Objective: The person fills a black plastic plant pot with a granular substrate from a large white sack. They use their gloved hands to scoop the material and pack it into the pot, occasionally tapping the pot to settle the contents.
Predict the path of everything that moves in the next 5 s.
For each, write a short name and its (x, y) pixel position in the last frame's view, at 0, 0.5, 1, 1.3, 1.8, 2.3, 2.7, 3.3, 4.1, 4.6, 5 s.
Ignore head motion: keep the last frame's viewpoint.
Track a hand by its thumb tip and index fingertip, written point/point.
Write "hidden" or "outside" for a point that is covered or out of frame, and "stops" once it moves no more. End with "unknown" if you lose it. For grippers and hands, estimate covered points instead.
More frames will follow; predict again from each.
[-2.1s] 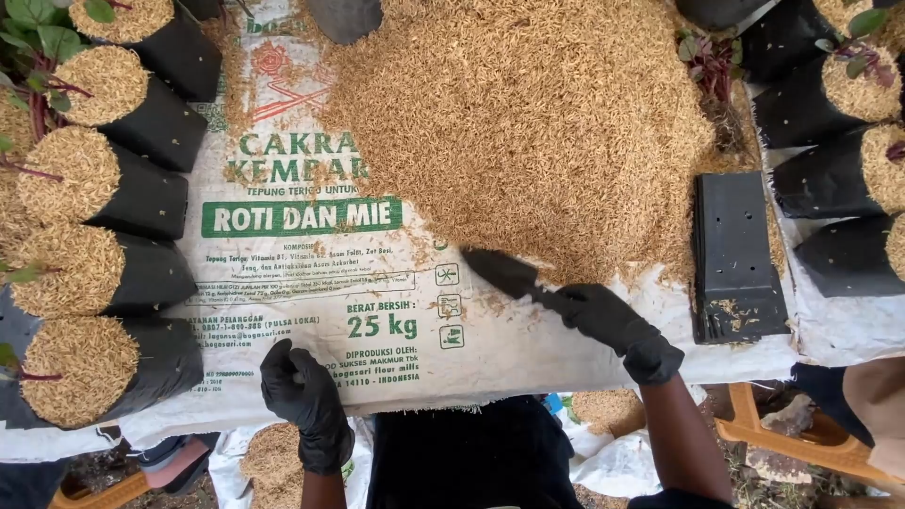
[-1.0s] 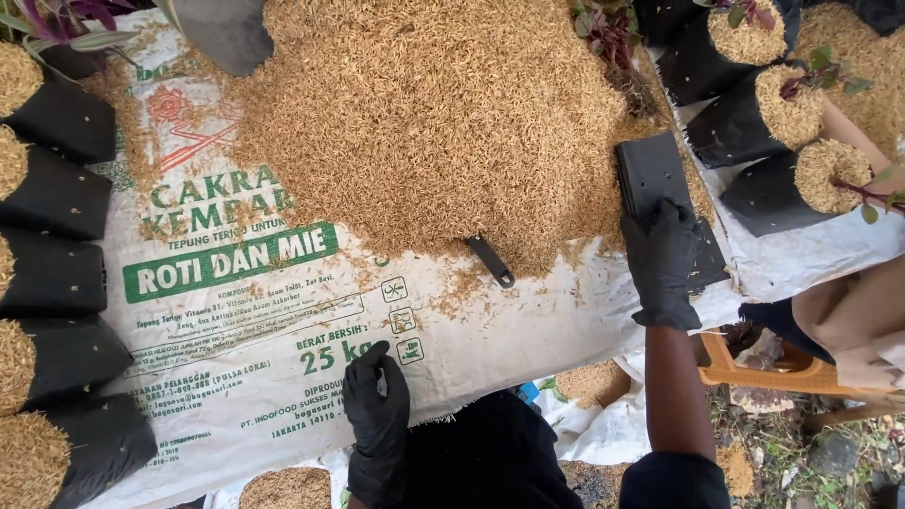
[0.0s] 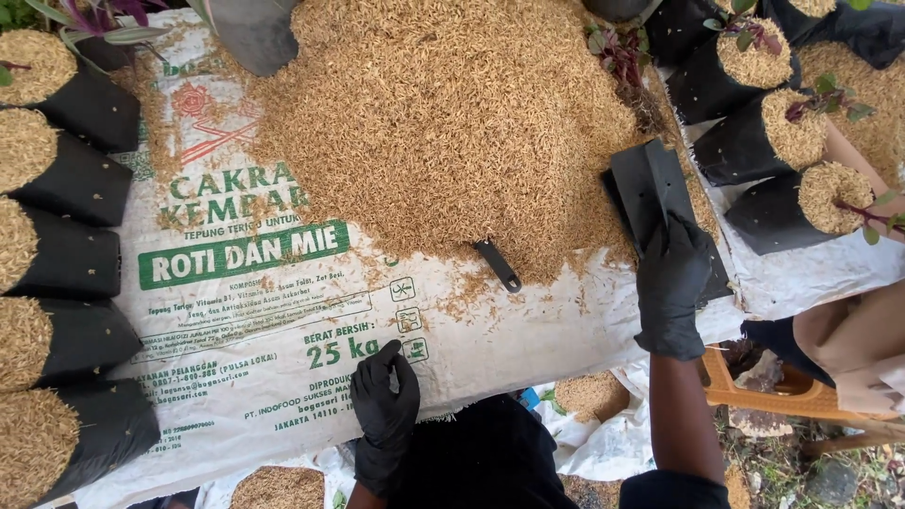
black plastic polybag pot: (655, 198) (458, 303) (409, 305) (383, 287) (389, 291) (389, 287) (394, 285) (407, 296) (423, 275) (420, 261) (427, 263)
left hand: (394, 356)/(394, 343) (389, 327)/(357, 295) (382, 327)/(384, 330) (381, 312)/(373, 302) (342, 313)/(325, 300) (346, 313)/(331, 293) (409, 350)/(394, 303) (404, 308)/(382, 288) (429, 291)/(388, 259) (424, 289)/(401, 264) (421, 283)/(394, 273)
right hand: (661, 229)/(669, 214) (505, 271)/(506, 265) (460, 263)/(470, 237) (396, 342)/(435, 261) (447, 259)/(463, 249) (457, 255)/(452, 238) (446, 233)/(440, 221) (422, 291)/(411, 278) (434, 279)/(447, 268) (505, 246)/(501, 229) (474, 256)/(501, 262)

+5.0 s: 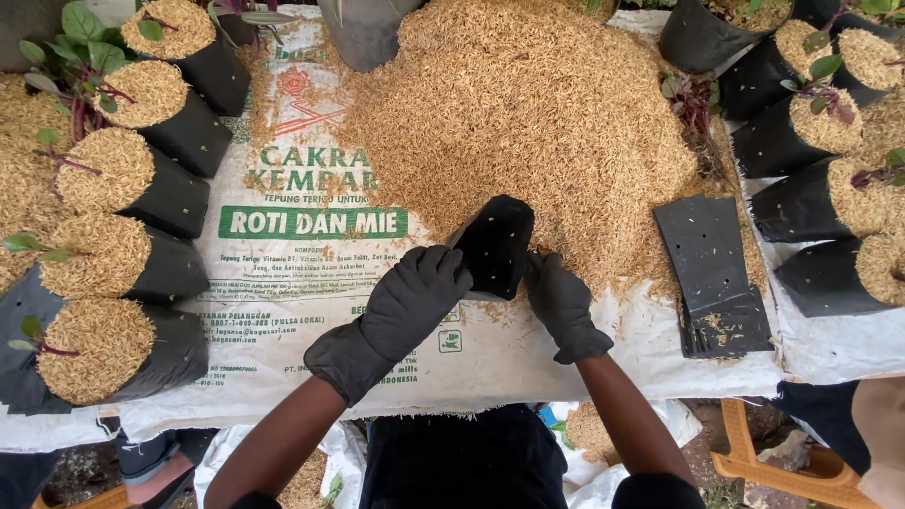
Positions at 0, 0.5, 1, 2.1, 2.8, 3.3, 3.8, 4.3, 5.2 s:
black garden trowel: (534, 260) (569, 264) (613, 251) (559, 237) (526, 258) (503, 257) (616, 311) (573, 274) (606, 266)
left hand: (479, 269)/(457, 254) (480, 265)/(444, 233) (472, 267)/(463, 230) (464, 273)/(470, 255) (439, 267)/(464, 272) (444, 269)/(469, 266) (436, 274)/(448, 271) (459, 269)/(447, 254) (449, 264)/(446, 234)
right hand: (522, 260)/(546, 273) (573, 268)/(588, 270) (626, 261)/(633, 254) (571, 269)/(577, 280) (596, 292)/(603, 299) (508, 255)/(526, 259) (647, 332)/(646, 340) (595, 280)/(606, 274) (625, 281)/(633, 254)

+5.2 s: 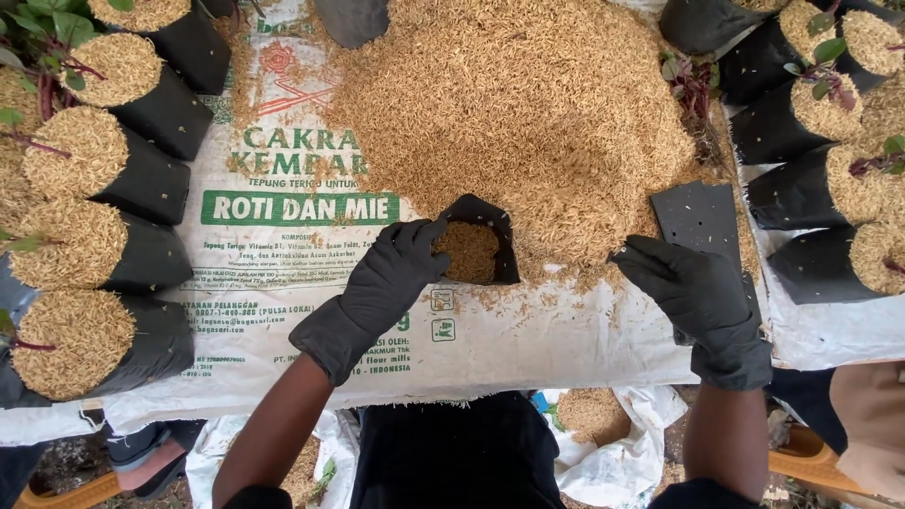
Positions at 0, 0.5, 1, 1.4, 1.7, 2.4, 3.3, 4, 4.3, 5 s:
black garden trowel: (605, 254) (542, 236) (571, 180) (578, 206) (565, 234) (540, 231) (517, 240) (511, 244) stops
left hand: (443, 252)/(440, 220) (458, 269)/(448, 219) (463, 275)/(453, 225) (456, 269)/(443, 222) (461, 259)/(431, 219) (448, 277)/(445, 259) (459, 283)/(454, 263) (458, 276)/(449, 253) (461, 283)/(453, 253) (512, 317)/(506, 276)
right hand: (624, 269)/(633, 242) (571, 261)/(575, 233) (595, 225)/(567, 216) (503, 245)/(515, 210) (535, 233)/(525, 216) (509, 237)/(509, 237) (488, 249)/(491, 244) (479, 265)/(492, 246) (488, 267)/(498, 260) (507, 262)/(508, 265)

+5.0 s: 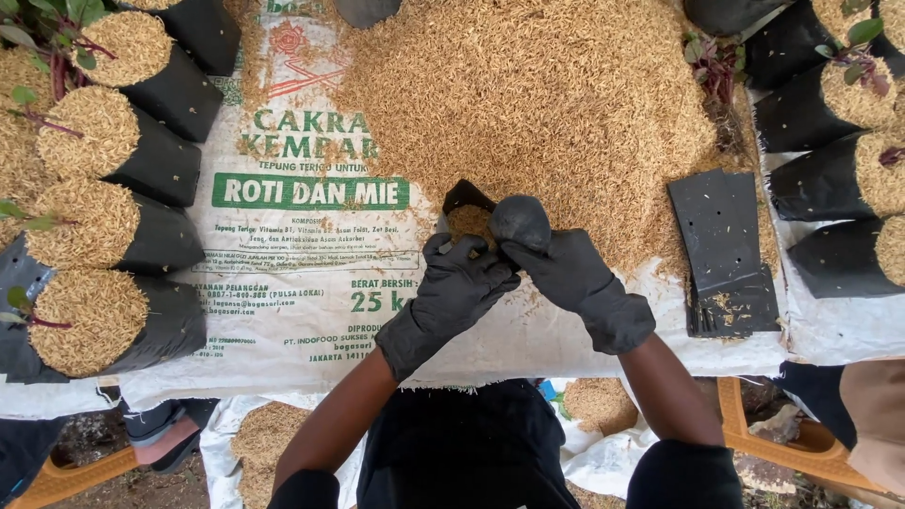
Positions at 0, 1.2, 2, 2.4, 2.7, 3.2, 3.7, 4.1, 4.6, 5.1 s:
black garden trowel: (518, 229) (530, 219) (546, 221) (543, 217) (541, 222) (549, 222) (520, 232) (535, 229) (518, 228) (534, 224)
black plastic polybag pot: (471, 226) (477, 239) (480, 240) (482, 245) (479, 248) (494, 236) (472, 229) (478, 238) stops
left hand: (521, 308)/(516, 266) (466, 241)/(429, 200) (469, 224)/(452, 184) (512, 206)/(504, 181) (520, 205)/(509, 186) (512, 273)/(488, 231) (510, 304)/(509, 272) (474, 300)/(455, 270) (417, 250)/(430, 226) (433, 267)/(439, 240)
right hand: (517, 252)/(518, 255) (510, 221)/(520, 206) (517, 219)/(521, 205) (523, 227)/(525, 216) (522, 225)/(524, 214) (540, 242)/(540, 234) (515, 257)/(514, 247) (519, 248)/(520, 239) (494, 245)/(506, 229) (514, 235)/(520, 224)

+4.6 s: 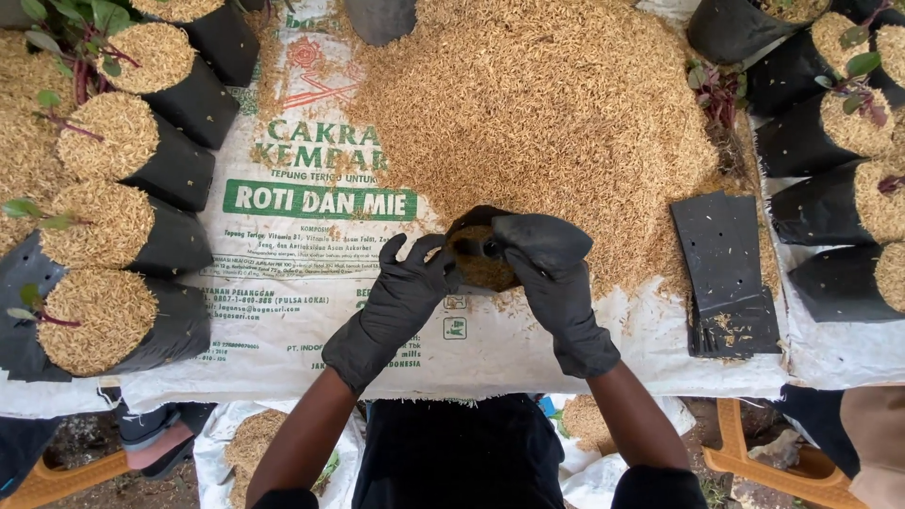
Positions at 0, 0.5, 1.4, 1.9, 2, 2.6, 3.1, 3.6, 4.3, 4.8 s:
black garden trowel: (526, 240) (542, 236) (567, 231) (549, 225) (560, 233) (594, 278) (579, 268) (561, 243) (549, 250) (626, 243)
left hand: (424, 260)/(438, 237) (440, 277)/(447, 251) (466, 304)/(461, 279) (472, 299)/(424, 251) (468, 291)/(421, 248) (455, 286)/(409, 245) (468, 301)/(419, 254) (464, 287)/(416, 249) (453, 284)/(410, 244) (459, 295)/(432, 252)
right hand: (502, 257)/(514, 241) (522, 247)/(528, 237) (552, 230)/(545, 238) (583, 217)/(568, 215) (584, 216)/(566, 212) (619, 328)/(607, 295) (582, 280)/(582, 257) (577, 254)/(591, 247) (574, 275)/(590, 249) (653, 283)/(660, 263)

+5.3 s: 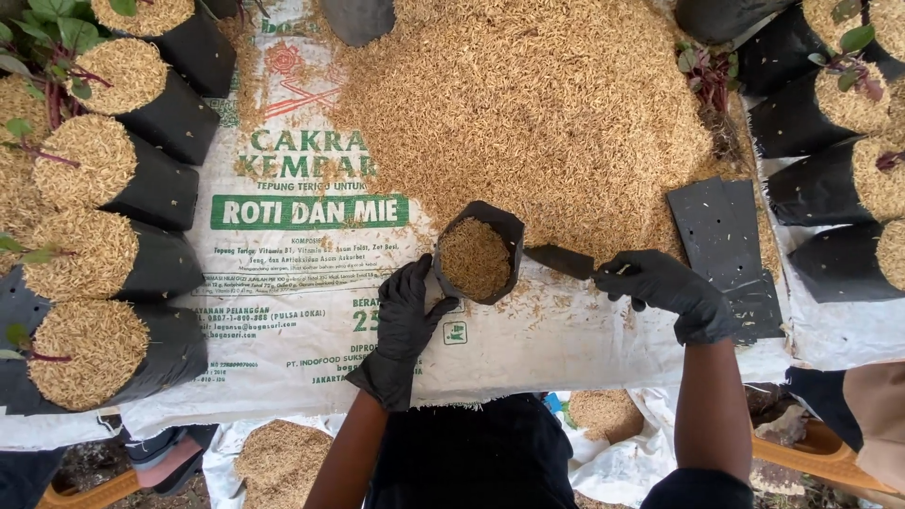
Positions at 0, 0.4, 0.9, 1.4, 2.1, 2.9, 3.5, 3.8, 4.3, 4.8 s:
black garden trowel: (583, 269) (533, 231) (580, 242) (532, 261) (577, 203) (572, 231) (564, 232) (553, 230) (530, 243) (541, 240)
left hand: (464, 300)/(419, 258) (464, 297)/(415, 256) (463, 302)/(417, 257) (463, 302)/(417, 257) (460, 299)/(418, 257) (480, 303)/(425, 244) (484, 294)/(433, 241) (479, 298)/(435, 239) (492, 296)/(435, 240) (487, 303)/(437, 244)
right hand: (593, 282)/(602, 278) (541, 243)/(557, 239) (608, 259)/(622, 242) (565, 282)/(576, 253) (585, 236)/(576, 240) (555, 234)/(544, 212) (527, 242)/(527, 231) (521, 234)/(522, 219) (498, 248)/(498, 234) (517, 255)/(519, 252)

